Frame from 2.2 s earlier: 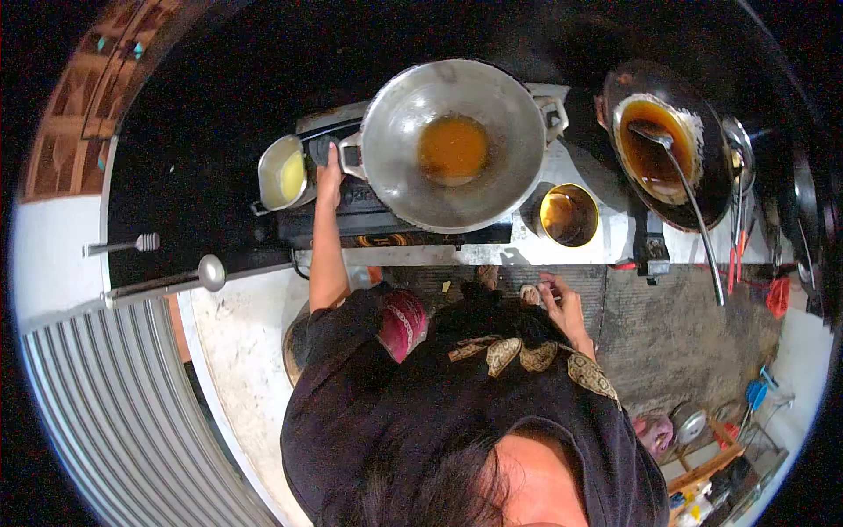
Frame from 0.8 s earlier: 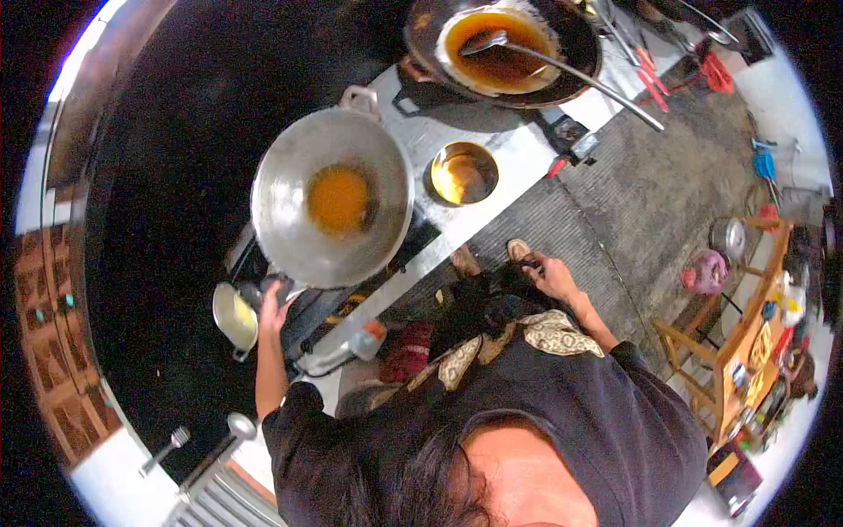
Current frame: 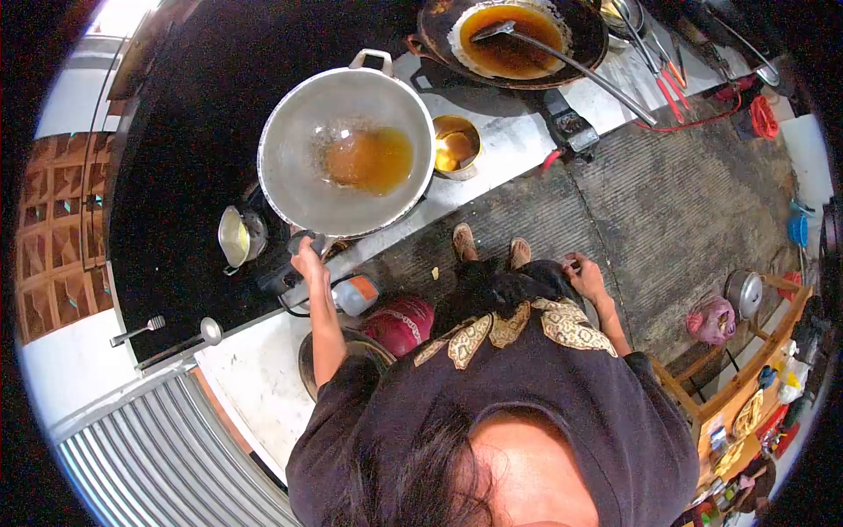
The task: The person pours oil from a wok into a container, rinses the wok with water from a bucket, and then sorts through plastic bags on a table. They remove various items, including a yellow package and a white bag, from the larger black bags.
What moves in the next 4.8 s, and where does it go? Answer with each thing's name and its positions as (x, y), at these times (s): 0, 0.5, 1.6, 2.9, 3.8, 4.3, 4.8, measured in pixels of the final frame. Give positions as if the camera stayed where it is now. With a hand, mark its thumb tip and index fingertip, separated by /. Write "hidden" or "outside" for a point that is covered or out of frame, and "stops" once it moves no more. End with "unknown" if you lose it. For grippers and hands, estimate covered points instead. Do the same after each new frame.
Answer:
silver wok: (346, 153) (365, 150) (361, 141) (359, 139) (362, 136) (364, 132) (373, 130)
dark gray pot holder: (306, 242) (331, 242) (328, 230) (333, 230) (329, 225) (328, 220) (334, 218)
left hand: (309, 238)/(310, 236) (332, 236)/(337, 240) (332, 228)/(332, 233) (335, 223)/(333, 236) (337, 221)/(335, 227) (339, 215)/(339, 224) (346, 213)/(339, 221)
right hand: (567, 267)/(570, 258) (594, 280)/(598, 271) (594, 291)/(599, 283) (598, 291)/(600, 286) (591, 290)/(594, 285) (592, 287)/(593, 282) (594, 283)/(595, 279)

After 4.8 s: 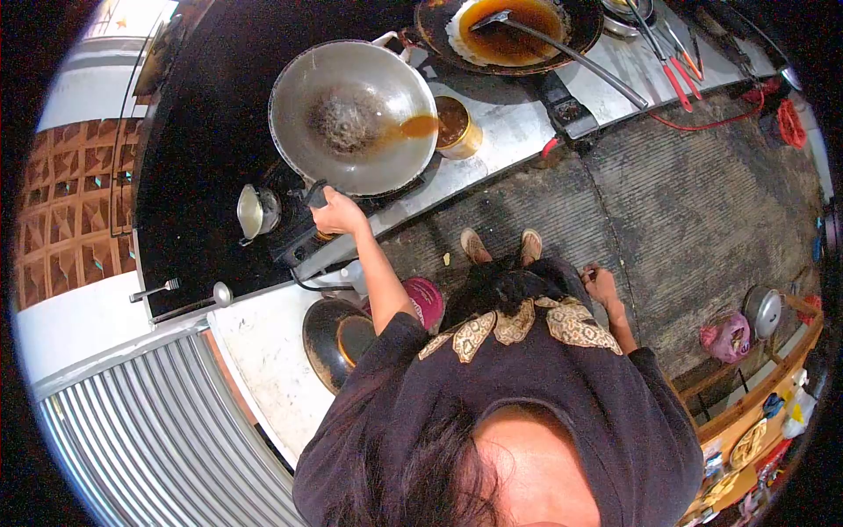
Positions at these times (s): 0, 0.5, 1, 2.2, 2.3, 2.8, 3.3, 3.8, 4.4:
silver wok: (353, 117) (353, 120) (355, 151) (316, 263) (320, 261) (323, 258) (333, 254) (328, 265) (334, 260)
gold Wafello tin: (457, 128) (457, 128) hidden (448, 121) (443, 107) outside outside outside outside
dark gray pot holder: (317, 194) (316, 198) (321, 242) (335, 360) (340, 356) (343, 354) (388, 350) (396, 350) (398, 348)
left hand: (327, 189)/(322, 197) (326, 193)/(324, 200) (317, 236)/(320, 235) (333, 355)/(335, 353) (337, 352)/(337, 350) (339, 350)/(346, 344) (379, 349)/(382, 345) (385, 354)/(391, 348) (386, 350)/(390, 341)
right hand: (586, 276)/(588, 272) (586, 271)/(590, 267) (570, 216)/(574, 212) (468, 98)/(473, 90) (459, 75)/(471, 69) unknown

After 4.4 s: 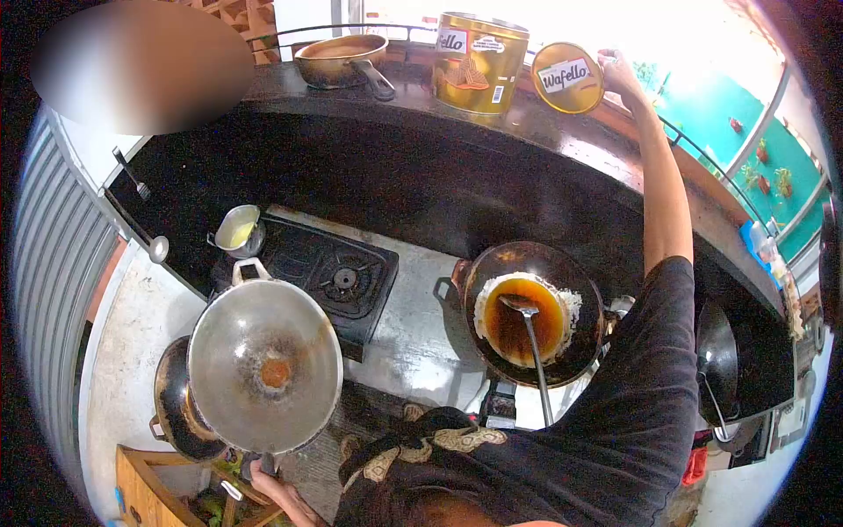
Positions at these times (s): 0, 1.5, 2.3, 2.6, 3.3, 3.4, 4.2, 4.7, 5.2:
silver wok: (265, 366) (273, 362) (285, 357) (286, 359) (276, 368) (274, 370) (356, 430) outside outside
round gold tin lid: (568, 78) (488, 19) (483, 14) (480, 18) hidden hidden hidden hidden hidden
dark gray pot holder: (259, 465) (268, 462) (273, 452) (276, 456) (261, 466) (259, 467) (248, 479) outside outside
left hand: (250, 459)/(256, 455) (263, 454)/(267, 457) (270, 447)/(272, 450) (270, 452)/(271, 451) unknown
right hand: (595, 50)/(596, 51) (503, 12)/(517, 15) (459, 20)/(469, 14) (436, 31)/(453, 20) unknown

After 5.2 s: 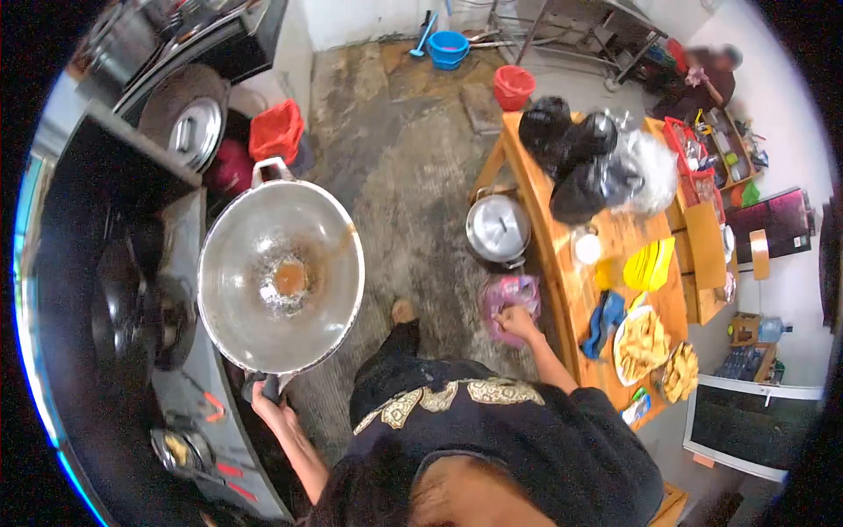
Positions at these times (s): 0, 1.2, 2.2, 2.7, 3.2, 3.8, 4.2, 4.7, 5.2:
silver wok: (281, 277) (391, 12) (405, 21) (404, 39) (403, 54) (397, 63) (401, 66) (408, 71) (408, 72)
dark gray pot holder: (262, 387) (360, 10) (386, 21) (389, 42) (391, 59) (388, 71) (392, 74) (401, 80) (403, 81)
blue plastic bucket: (448, 50) (448, 50) (448, 50) (448, 50) (448, 50) (446, 49) (461, 58) stops
left hand: (258, 381)/(260, 375) (363, 9)/(362, 10) (389, 20)/(386, 22) unknown
right hand: (497, 314)/(499, 322) (502, 87)/(499, 91) outside/(479, 0) unknown

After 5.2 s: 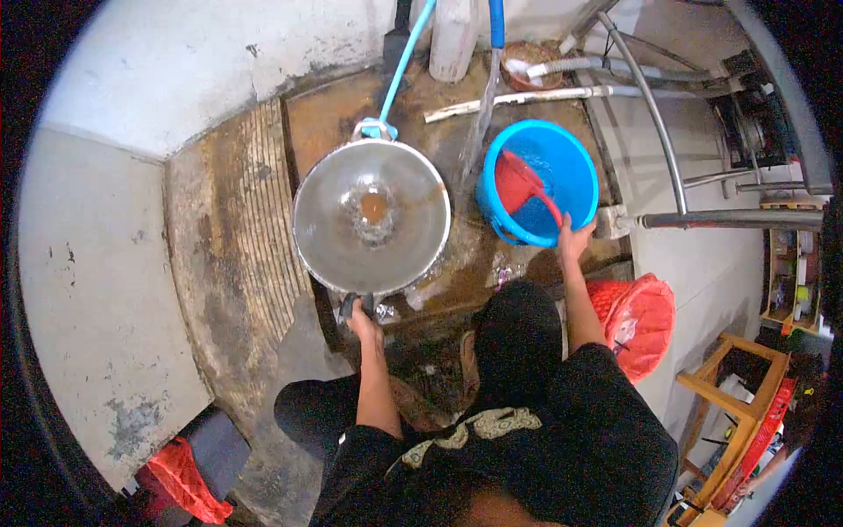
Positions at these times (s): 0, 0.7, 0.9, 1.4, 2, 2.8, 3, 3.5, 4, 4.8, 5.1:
dark gray pot holder: (357, 306) (361, 310) (361, 319) (300, 340) (258, 316) (242, 313) (241, 314) (240, 312) (242, 307) (237, 315) (230, 331)
blue plastic bucket: (539, 183) (509, 156) stops
red plastic water dipper: (516, 180) (516, 180) (516, 180) (495, 159) (499, 151) (476, 159) (476, 160) (471, 163) (465, 163) (509, 159) (495, 164)
left hand: (359, 299)/(354, 296) (350, 307)/(359, 307) (350, 322)/(361, 329) (281, 354)/(290, 336) (242, 327)/(250, 312) (227, 325)/(234, 308) (226, 326)/(232, 310) (225, 325)/(231, 309) (228, 320)/(233, 304) (225, 329)/(230, 312) (219, 346)/(222, 329)
right hand: (569, 209)/(598, 206) (525, 33)/(552, 19) (531, 8)/(532, 7) (510, 151)/(518, 173) (513, 159)/(526, 170) (518, 186)/(533, 191) (517, 189)/(533, 192) (507, 195)/(524, 189) (498, 203)/(512, 197) (519, 175)/(526, 170) (494, 178)/(501, 177)

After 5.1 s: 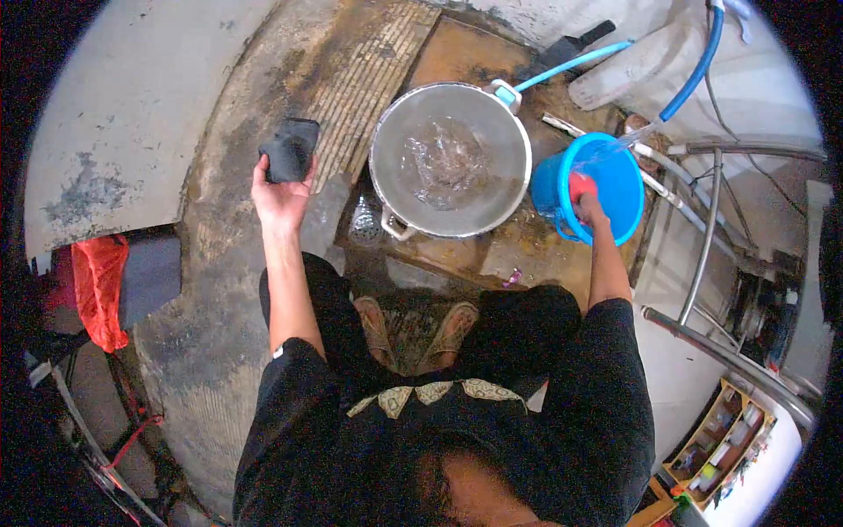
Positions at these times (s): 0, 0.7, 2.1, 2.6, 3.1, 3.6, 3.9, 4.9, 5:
dark gray pot holder: (288, 150) (298, 142) (306, 147) (301, 183) (276, 318) hidden hidden outside outside
red plastic water dipper: (581, 188) (596, 191) (594, 203) (592, 203) (609, 233) hidden hidden hidden hidden
left hand: (265, 156)/(281, 144) (275, 149)/(291, 135) (281, 155)/(297, 141) (279, 188)/(301, 168) (255, 324)/(276, 303) unknown
right hand: (572, 198)/(577, 201) (602, 235)/(601, 244) (616, 205)/(621, 208) (582, 145)/(589, 146) (620, 164)/(628, 158) unknown

